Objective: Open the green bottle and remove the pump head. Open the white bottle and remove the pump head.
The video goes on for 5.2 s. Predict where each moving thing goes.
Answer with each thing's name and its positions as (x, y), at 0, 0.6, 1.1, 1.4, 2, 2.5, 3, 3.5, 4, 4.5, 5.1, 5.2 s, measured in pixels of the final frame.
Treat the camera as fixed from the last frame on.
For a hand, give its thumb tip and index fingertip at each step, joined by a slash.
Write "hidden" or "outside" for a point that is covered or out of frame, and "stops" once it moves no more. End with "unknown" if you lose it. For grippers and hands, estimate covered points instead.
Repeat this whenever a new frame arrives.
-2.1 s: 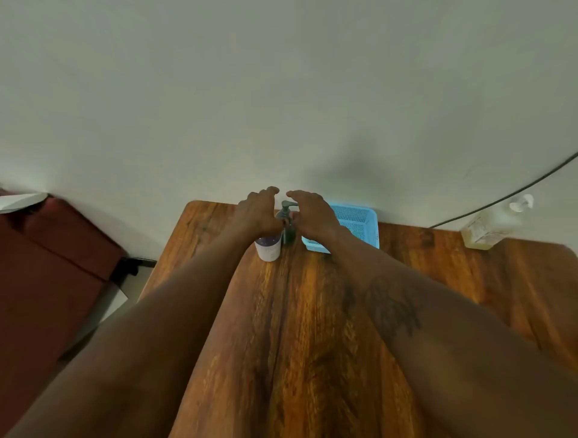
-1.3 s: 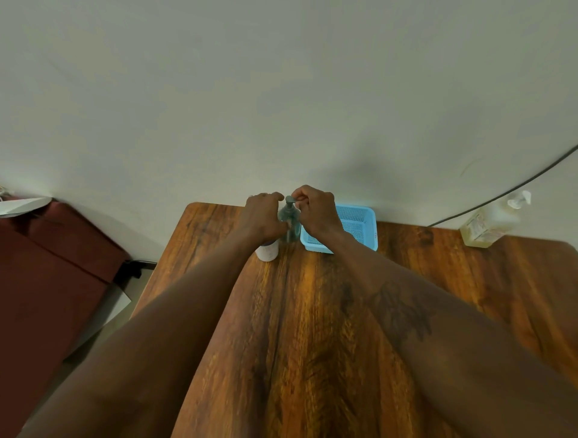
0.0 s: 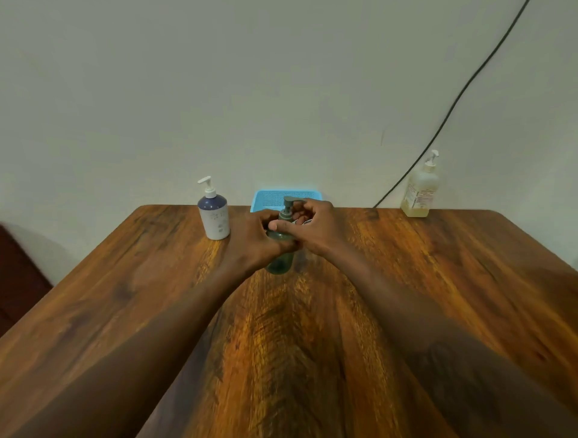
dark green bottle: (280, 249) (287, 290) (283, 307) (284, 305) (283, 311) (280, 302) (261, 299) (261, 298) (259, 290) stops
green pump head with yellow tube: (287, 210) (290, 244) (282, 260) (289, 257) (291, 272) (299, 242) (328, 253) (304, 312) stops
left hand: (301, 241)/(291, 218) (300, 279)/(295, 250) (297, 294)/(288, 270) (300, 297)/(290, 266) (297, 308)/(295, 275) (293, 302)/(281, 264) (271, 299)/(258, 265) (276, 312)/(251, 259) (289, 297)/(251, 239) (376, 222)/(353, 179) (422, 211)/(405, 181) (421, 212)/(408, 182)
right hand: (273, 224)/(289, 213) (286, 260)/(288, 238) (277, 278)/(277, 238) (278, 272)/(280, 249) (274, 286)/(297, 277) (296, 254)/(303, 227) (320, 264)/(325, 243) (297, 317)/(306, 306) (296, 292)/(311, 281) (368, 216)/(383, 211) (419, 189)/(442, 187) (416, 188)/(441, 187)

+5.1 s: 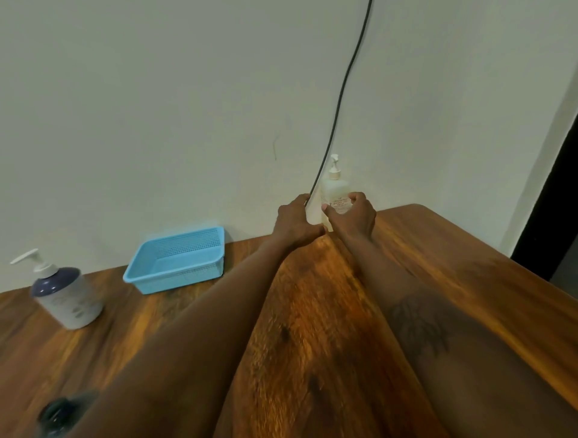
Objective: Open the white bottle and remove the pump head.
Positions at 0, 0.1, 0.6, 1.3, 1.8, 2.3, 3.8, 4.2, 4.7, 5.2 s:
translucent white bottle: (337, 202) (337, 202) (334, 209) (282, 276) (221, 347) (210, 365) (210, 364) (225, 357) stops
white pump head: (335, 169) (335, 168) (332, 172) (272, 218) (201, 272) (165, 314) (177, 318) (183, 308) (177, 264) (258, 259)
left hand: (330, 229)/(308, 198) (332, 230)/(313, 198) (321, 239)/(300, 203) (293, 295)/(261, 253) (233, 366)/(197, 291) (213, 394)/(186, 320) (209, 402)/(190, 331) (227, 385)/(200, 326) (227, 386)/(201, 328) (222, 385)/(199, 314)
right hand: (325, 203)/(351, 195) (323, 203)/(351, 194) (318, 205)/(343, 198) (258, 277)/(296, 257) (158, 311)/(216, 264) (142, 333)/(177, 307) (163, 354)/(189, 270) (190, 328)/(189, 260) (189, 265)/(202, 214) (255, 260)/(284, 204)

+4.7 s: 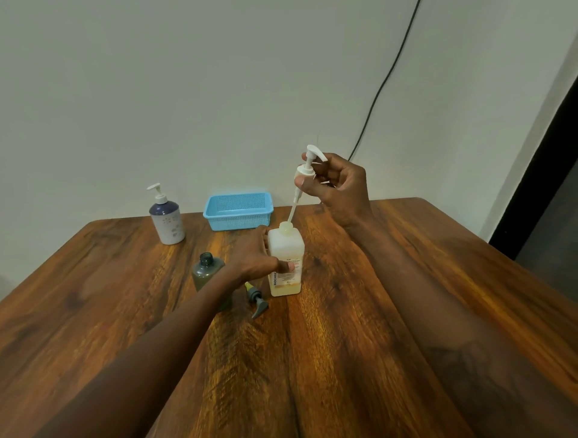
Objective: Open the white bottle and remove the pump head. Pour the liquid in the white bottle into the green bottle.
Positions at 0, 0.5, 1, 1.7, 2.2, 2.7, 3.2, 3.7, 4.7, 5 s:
dark green bottle: (211, 282) (211, 282) (211, 282) (211, 282) (214, 281) (214, 259) (218, 259) (217, 261) (218, 267) (217, 268)
translucent white bottle: (285, 261) (285, 260) (284, 261) (284, 260) (279, 263) (262, 244) (266, 231) stops
white pump head: (305, 172) (338, 176) (319, 265) (318, 283) stops
left hand: (290, 267)/(273, 237) (289, 265)/(274, 228) (289, 261)/(276, 225) (246, 270)/(228, 231) (232, 279)/(209, 249) (235, 260)/(208, 233) (238, 258)/(211, 228) (235, 260)/(207, 231) (236, 268)/(211, 239) (236, 270)/(212, 240)
right hand: (303, 178)/(309, 156) (331, 181)/(348, 157) (316, 266)/(320, 264) (285, 271)/(288, 224) (265, 266)/(281, 231) (242, 256)/(250, 216) (244, 240)/(248, 203) (247, 239)/(244, 202) (252, 242)/(243, 207) (253, 243)/(242, 208)

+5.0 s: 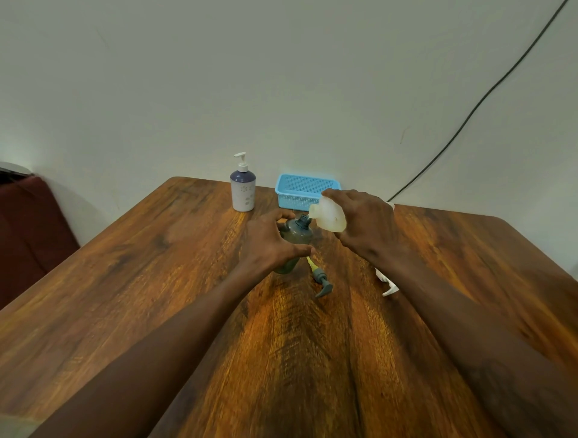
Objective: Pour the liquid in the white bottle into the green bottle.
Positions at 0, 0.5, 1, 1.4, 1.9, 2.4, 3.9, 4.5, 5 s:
dark green bottle: (294, 243) (294, 245) (293, 247) (294, 248) (294, 251) (294, 251) (293, 255) stops

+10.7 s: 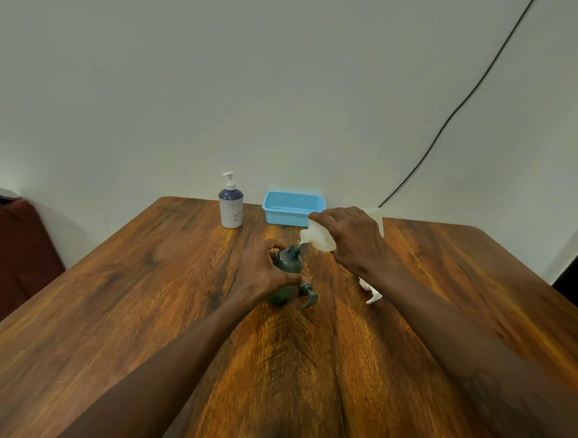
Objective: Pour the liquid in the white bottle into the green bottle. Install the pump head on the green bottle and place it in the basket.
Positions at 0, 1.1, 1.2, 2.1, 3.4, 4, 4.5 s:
dark green bottle: (285, 274) (287, 274) (287, 274) (292, 265) (256, 265) (251, 265) (263, 266)
green pump head with yellow tube: (306, 289) (306, 289) (306, 289) (306, 289) (302, 293) (275, 211) (284, 176)
translucent white bottle: (338, 229) (339, 229) (340, 229) (332, 246) (330, 252) stops
left hand: (303, 277)/(286, 245) (305, 278)/(287, 246) (305, 277)/(288, 245) (311, 267)/(288, 238) (275, 266)/(251, 238) (269, 264)/(244, 238) (282, 266)/(258, 238)
right hand: (332, 250)/(318, 215) (335, 248)/(318, 215) (334, 249)/(318, 216) (312, 248)/(332, 217) (302, 291)/(294, 297) (279, 218)/(274, 201) (288, 179)/(289, 166)

